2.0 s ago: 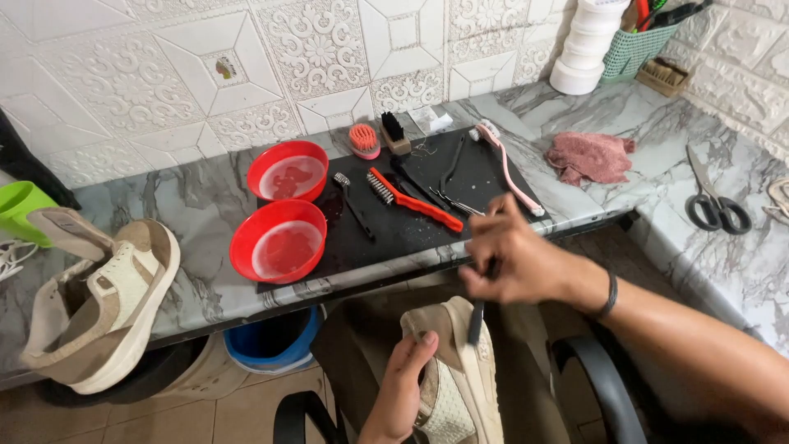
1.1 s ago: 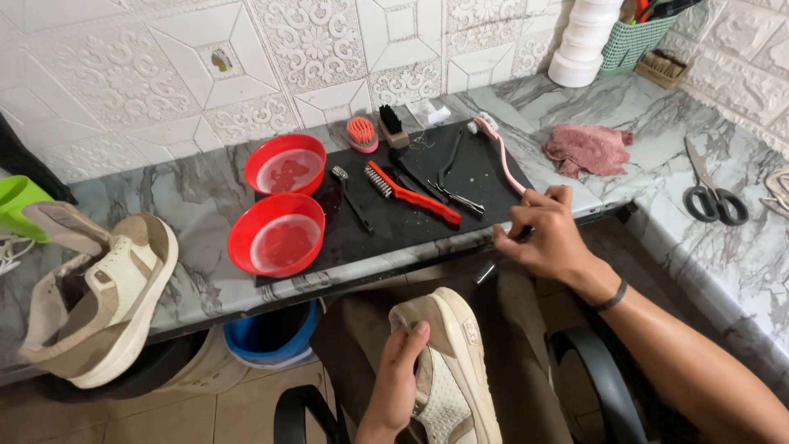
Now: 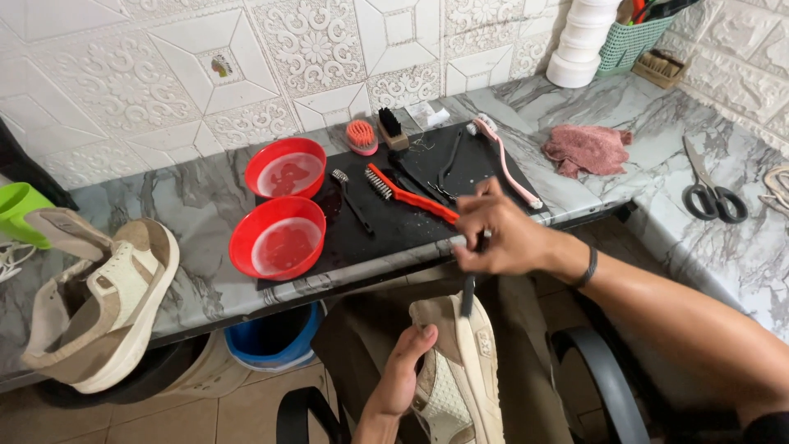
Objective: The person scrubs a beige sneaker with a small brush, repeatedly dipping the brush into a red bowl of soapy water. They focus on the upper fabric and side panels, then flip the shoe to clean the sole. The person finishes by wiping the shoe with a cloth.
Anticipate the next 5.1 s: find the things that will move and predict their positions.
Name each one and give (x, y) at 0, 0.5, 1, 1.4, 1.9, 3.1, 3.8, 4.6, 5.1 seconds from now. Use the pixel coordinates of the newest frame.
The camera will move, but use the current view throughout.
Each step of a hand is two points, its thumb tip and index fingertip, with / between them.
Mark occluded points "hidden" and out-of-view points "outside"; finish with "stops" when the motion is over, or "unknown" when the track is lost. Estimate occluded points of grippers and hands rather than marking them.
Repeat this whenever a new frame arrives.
beige sneaker: (459, 380) (460, 379) (463, 383) (457, 373) (410, 353) (426, 389) (437, 384) stops
small black brush: (471, 281) (469, 288) (465, 274) (436, 209) (316, 173) (421, 271) (435, 328) (444, 317) (445, 277)
left hand: (434, 327)/(452, 319) (437, 325)/(463, 317) (439, 332)/(465, 333) (428, 330)/(447, 318) (379, 319)/(395, 309) (387, 336)/(402, 324) (402, 324)/(420, 315) (404, 330)/(422, 316) (397, 331)/(408, 321)
right hand: (454, 254)/(489, 254) (451, 258)/(488, 260) (448, 247)/(482, 248) (424, 180)/(453, 184) (340, 168)/(320, 160) (401, 244)/(438, 238) (411, 302)/(439, 296) (425, 290)/(449, 290) (431, 246)/(462, 251)

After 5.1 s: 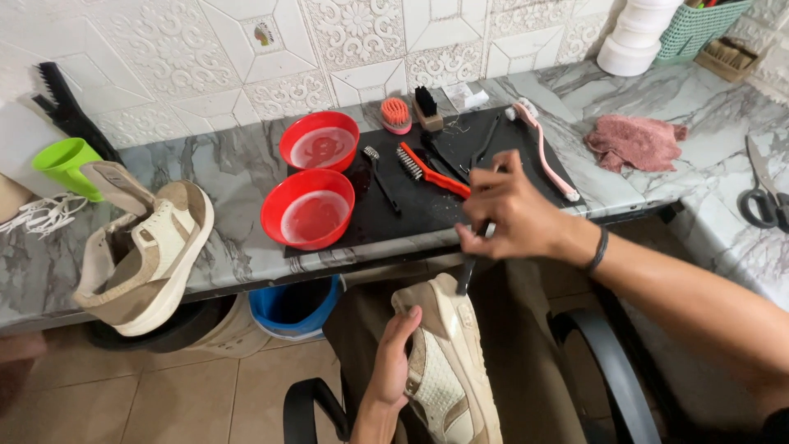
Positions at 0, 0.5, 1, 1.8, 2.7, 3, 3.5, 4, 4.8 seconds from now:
beige sneaker: (449, 368) (448, 368) (450, 374) (449, 378) (449, 368) (449, 365) (427, 356) (359, 349) (356, 316)
small black brush: (470, 260) (473, 282) (469, 324) (460, 345) (473, 314) (476, 281) (441, 175) (353, 153) (390, 152)
left hand: (416, 310)/(428, 302) (415, 307)/(432, 302) (420, 306)/(437, 301) (416, 306)/(434, 307) (415, 308)/(433, 299) (412, 305)/(425, 301) (384, 305)/(401, 297) (320, 313)/(319, 298) (315, 242)/(330, 223)
right hand: (459, 228)/(490, 235) (459, 252)/(493, 256) (443, 303)/(469, 306) (432, 316)/(466, 318) (450, 289)/(481, 293) (461, 249)/(496, 253) (442, 163)/(453, 161) (374, 151)/(353, 140) (422, 148)/(403, 144)

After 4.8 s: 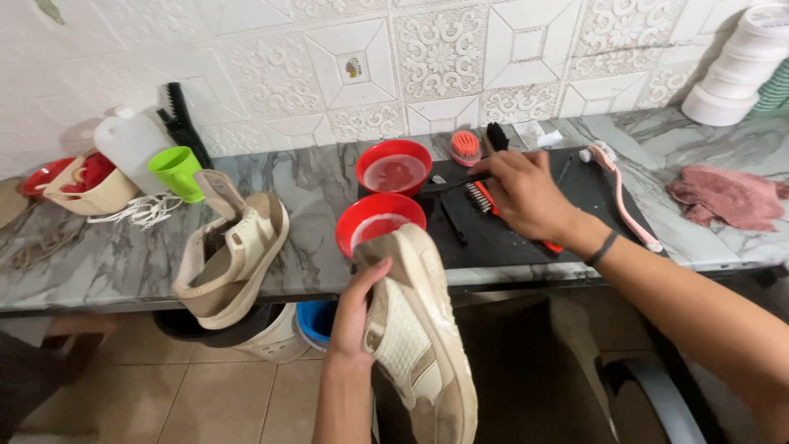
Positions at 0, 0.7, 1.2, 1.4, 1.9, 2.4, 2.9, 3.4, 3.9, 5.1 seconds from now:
beige sneaker: (419, 339) (482, 280) (479, 283) (479, 285) (486, 279) (486, 280) (482, 286) (486, 282) stops
small black brush: (462, 183) (559, 203) (536, 232) (526, 241) (536, 195) (534, 214) (526, 269) (541, 239) (555, 208) (555, 201)
left hand: (388, 262)/(402, 245) (506, 202)/(497, 208) (493, 202)/(500, 212) (493, 205)/(501, 213) (503, 203)/(504, 215) (503, 205)/(500, 215) stops
right hand: (495, 182)/(476, 176) (550, 178)/(579, 187) (520, 210)/(549, 215) (514, 217)/(544, 221) (528, 169)/(554, 177) (524, 195)/(551, 199) (511, 239)/(546, 247) (534, 214)/(561, 220) (553, 182)/(581, 191) (559, 180)/(584, 190)

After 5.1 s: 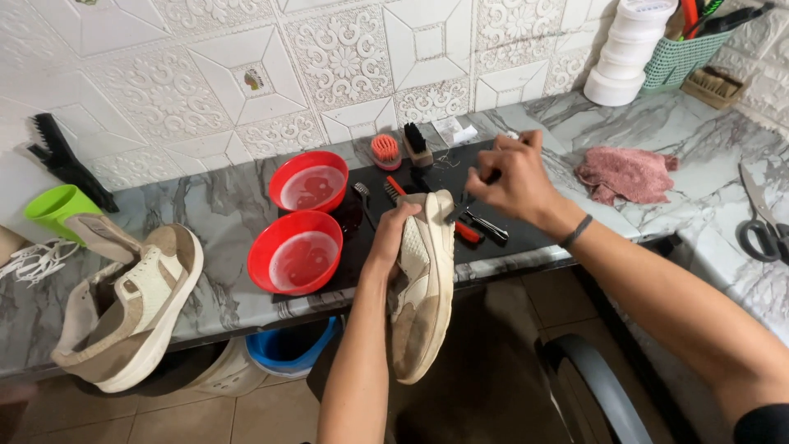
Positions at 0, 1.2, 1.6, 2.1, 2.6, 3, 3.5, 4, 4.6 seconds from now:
small black brush: (467, 200) (460, 206) (455, 210) (439, 221) (443, 194) (444, 242) (444, 194) (485, 157) (482, 169)
pink cloth: (626, 174) (626, 174) (626, 174) (626, 174) (626, 174) (626, 174) (626, 174) (626, 174) (613, 136)
right hand: (468, 178)/(492, 186) (462, 178)/(486, 194) (443, 189)/(470, 191) (421, 211)/(436, 207) (432, 173)/(451, 171) (427, 224)/(442, 220) (432, 179)/(453, 176) (497, 164)/(496, 156) (636, 134)/(636, 121)

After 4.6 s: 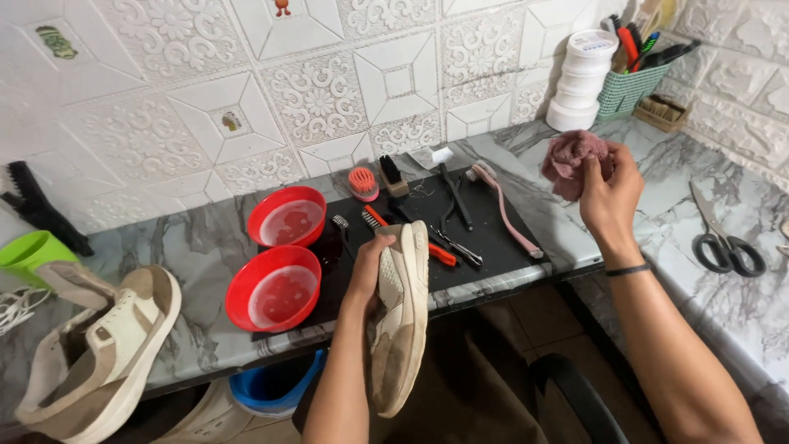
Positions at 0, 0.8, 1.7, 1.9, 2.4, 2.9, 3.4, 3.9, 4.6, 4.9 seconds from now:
beige sneaker: (399, 316) (400, 316) (399, 316) (403, 316) (406, 317) (404, 307) (408, 315) (417, 307) (431, 324) (424, 320)
small black brush: (456, 197) (456, 197) (456, 197) (456, 197) (456, 197) (456, 197) (453, 187) (334, 192) (289, 269) (298, 243)
pink cloth: (573, 162) hidden (447, 376) (441, 306) (449, 224) (536, 186) stops
left hand: (392, 238)/(399, 245) (395, 238)/(401, 245) (397, 238)/(407, 246) (394, 240)/(402, 244) (396, 242)/(403, 245) (370, 237)/(378, 242) (386, 238)/(395, 238) (398, 239)/(385, 262) (399, 242)/(395, 254) (400, 252)/(402, 244)
right hand: (593, 160)/(593, 147) (407, 286)/(421, 271) (411, 318)/(426, 311) (408, 249)/(424, 247) (429, 179)/(440, 184) (464, 189)/(469, 178) (462, 199)/(467, 193) (364, 185)/(353, 180) (311, 251)/(298, 252) (335, 224)/(319, 226)

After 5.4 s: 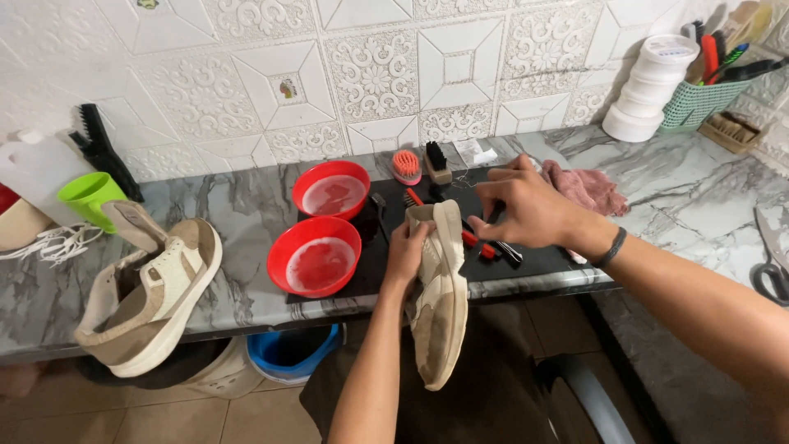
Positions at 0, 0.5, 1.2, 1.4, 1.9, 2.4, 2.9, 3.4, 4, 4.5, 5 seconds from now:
small black brush: (480, 242) (459, 246) (464, 272) (464, 235) (464, 274) (466, 262) (465, 234) (468, 278) (475, 263) (486, 267) (502, 248)
right hand: (469, 228)/(494, 219) (444, 224)/(465, 219) (443, 253)/(465, 251) (450, 215)/(469, 211) (444, 259)/(464, 254) (444, 239)/(472, 235) (450, 218)/(467, 213) (452, 256)/(474, 256) (461, 241)/(487, 242) (479, 243)/(500, 252) (503, 225)/(523, 238)

